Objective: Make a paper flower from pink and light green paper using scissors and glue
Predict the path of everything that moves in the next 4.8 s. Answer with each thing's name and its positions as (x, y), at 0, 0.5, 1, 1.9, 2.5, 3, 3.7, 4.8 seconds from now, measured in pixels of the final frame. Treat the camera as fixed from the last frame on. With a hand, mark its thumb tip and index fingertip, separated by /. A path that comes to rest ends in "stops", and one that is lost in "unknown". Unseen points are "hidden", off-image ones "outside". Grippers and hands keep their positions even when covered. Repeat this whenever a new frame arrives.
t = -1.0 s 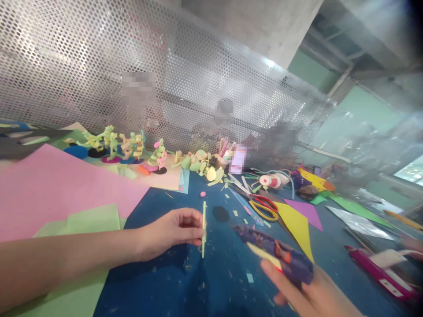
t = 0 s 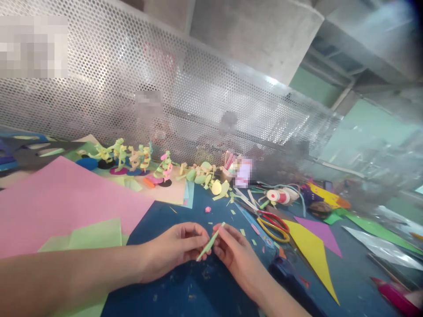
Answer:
rolled light green paper stem: (211, 241) (211, 236) (211, 237) (215, 243) (217, 241) stops
left hand: (211, 237)/(208, 242) (211, 252)/(205, 239) (210, 242)/(207, 243) (212, 245)/(208, 251) (213, 247)/(213, 252) (213, 252)/(213, 257) (213, 248)/(212, 252) (212, 244)/(218, 259)
right hand: (222, 229)/(216, 230) (224, 232)/(224, 234) (223, 233)/(222, 238) (211, 246)/(214, 249) (215, 243)/(217, 246) (213, 247)/(217, 253) (216, 243)/(214, 248) (217, 238)/(216, 246)

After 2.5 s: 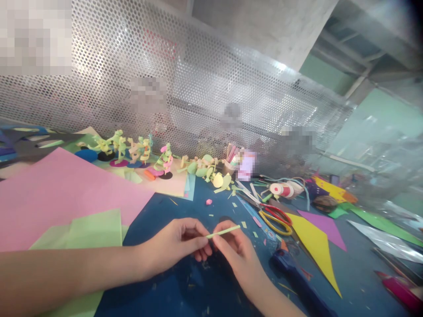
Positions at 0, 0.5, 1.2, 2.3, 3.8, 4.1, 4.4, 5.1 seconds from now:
rolled light green paper stem: (217, 233) (219, 236) (217, 233) (218, 235) (246, 212) (239, 214) (238, 213) (234, 213)
left hand: (212, 239)/(212, 244) (212, 244)/(212, 249) (212, 240)/(211, 244) (211, 236)/(217, 251) (207, 247)/(212, 253) (207, 250)/(212, 254) (206, 252)/(212, 256) (206, 254)/(213, 257)
right hand: (214, 235)/(216, 238) (213, 239)/(216, 245) (215, 235)/(213, 240) (217, 230)/(216, 238) (240, 217)/(237, 217) (235, 219)/(232, 219) (235, 220)/(231, 219) (232, 220)/(228, 220)

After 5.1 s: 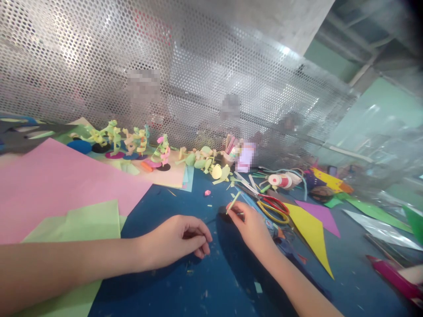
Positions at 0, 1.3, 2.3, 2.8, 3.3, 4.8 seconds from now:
dark blue hot glue gun: (283, 242) (283, 242) (281, 231) (261, 212) (257, 210) (305, 225)
rolled light green paper stem: (233, 203) (237, 200) (231, 196) (231, 195) (231, 196) (237, 202)
left hand: (204, 242)/(211, 245) (238, 207)/(236, 205) (235, 199)/(232, 202) (234, 198)/(231, 201) (234, 200)/(231, 203) (239, 205)/(238, 206)
right hand: (231, 210)/(227, 210) (233, 212)/(229, 212) (284, 244)/(278, 232) (256, 213)/(261, 235) (251, 212)/(259, 234) (295, 223)/(295, 252)

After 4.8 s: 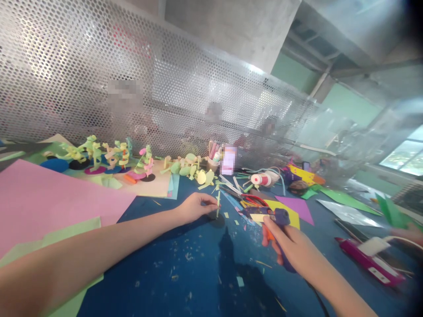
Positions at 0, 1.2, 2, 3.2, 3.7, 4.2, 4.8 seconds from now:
dark blue hot glue gun: (272, 217) (266, 242) (259, 239) stops
rolled light green paper stem: (218, 204) (220, 207) (221, 208) (224, 204) (211, 218) (210, 218) (204, 223)
small black paper disc: (217, 220) (217, 220) (217, 220) (217, 220) (200, 221) (196, 237) (196, 239)
left hand: (219, 207)/(220, 208) (220, 210)/(220, 212) (210, 208)/(218, 210) (208, 243)/(214, 222) (194, 218)/(205, 216) (188, 234)/(200, 226) (187, 235)/(200, 226)
right hand: (264, 217)/(266, 243) (274, 245)/(278, 243) (223, 211)/(221, 211) (222, 206)/(222, 208) (208, 221)/(208, 221) (208, 222)/(207, 223) (203, 226)/(201, 228)

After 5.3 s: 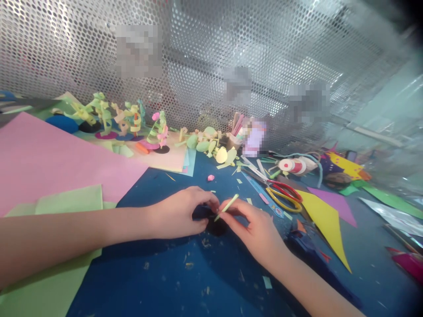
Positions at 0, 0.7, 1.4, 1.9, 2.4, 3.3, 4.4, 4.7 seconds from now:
left hand: (205, 220)/(221, 212) (217, 205)/(232, 200) (222, 214)/(229, 211) (224, 210)/(226, 212) stops

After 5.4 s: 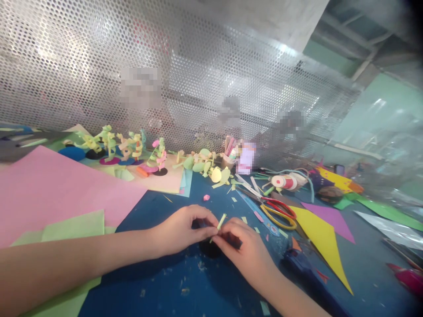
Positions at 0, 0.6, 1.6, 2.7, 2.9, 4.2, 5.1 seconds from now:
rolled light green paper stem: (219, 226) (219, 228) (221, 231) (219, 232) (219, 232) (220, 236) (219, 236)
left hand: (217, 229)/(218, 232) (217, 231)/(218, 232) (222, 238)/(220, 237) (217, 244)/(218, 238) (217, 241)/(217, 238) (217, 243)/(218, 243) (210, 225)/(214, 226)
right hand: (217, 237)/(221, 241) (215, 237)/(218, 242) (219, 242)/(223, 248) (219, 245)/(223, 253) (220, 242)/(222, 250) (224, 239)/(223, 244) (225, 240)/(218, 227)

